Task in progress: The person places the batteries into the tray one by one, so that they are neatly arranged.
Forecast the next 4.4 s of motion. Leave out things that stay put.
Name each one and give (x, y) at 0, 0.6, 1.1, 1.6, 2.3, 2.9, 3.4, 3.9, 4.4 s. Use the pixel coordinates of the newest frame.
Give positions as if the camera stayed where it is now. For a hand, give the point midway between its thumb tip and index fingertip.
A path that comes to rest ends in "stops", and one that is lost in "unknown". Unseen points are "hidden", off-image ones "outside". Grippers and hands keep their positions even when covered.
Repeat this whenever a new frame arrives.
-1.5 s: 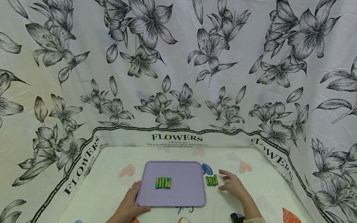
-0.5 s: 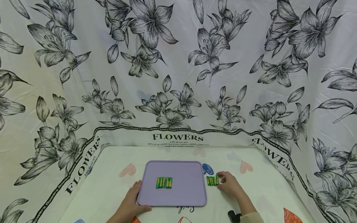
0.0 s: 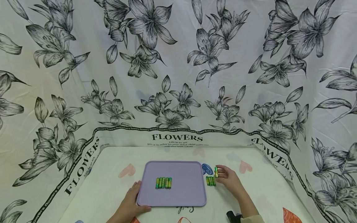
green and yellow battery: (216, 172) (201, 168) (181, 174) (173, 183) stops
right hand: (213, 174) (196, 170) (177, 177) (169, 185) (170, 183) (186, 171) (206, 171) (211, 183) (211, 183)

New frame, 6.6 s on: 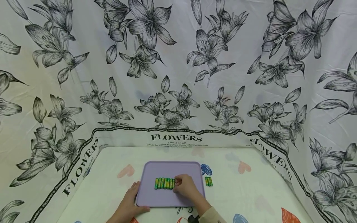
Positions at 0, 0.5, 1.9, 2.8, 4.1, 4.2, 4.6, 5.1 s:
green and yellow battery: (211, 181) (211, 181) (211, 181) (205, 171) (177, 182) stops
right hand: (170, 186) (179, 175) (206, 183) (200, 172) (172, 185) (172, 185) (181, 180) (201, 178)

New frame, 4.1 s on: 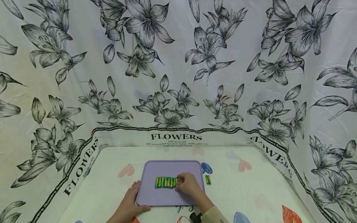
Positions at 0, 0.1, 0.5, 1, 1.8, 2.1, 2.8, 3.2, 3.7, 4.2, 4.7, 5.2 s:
green and yellow battery: (209, 180) (209, 180) (209, 180) (209, 180) (209, 180) (210, 179) (197, 169) (183, 174) (179, 180) stops
right hand: (172, 185) (173, 185) (181, 179) (201, 177) (204, 182) (206, 182) (193, 170) (179, 176) (175, 183) (178, 179) (195, 169) (206, 177)

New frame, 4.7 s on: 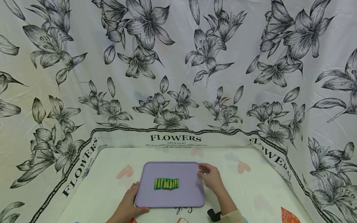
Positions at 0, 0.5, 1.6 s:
green and yellow battery: (206, 182) (206, 182) (202, 176)
right hand: (195, 171) (205, 178) (199, 179)

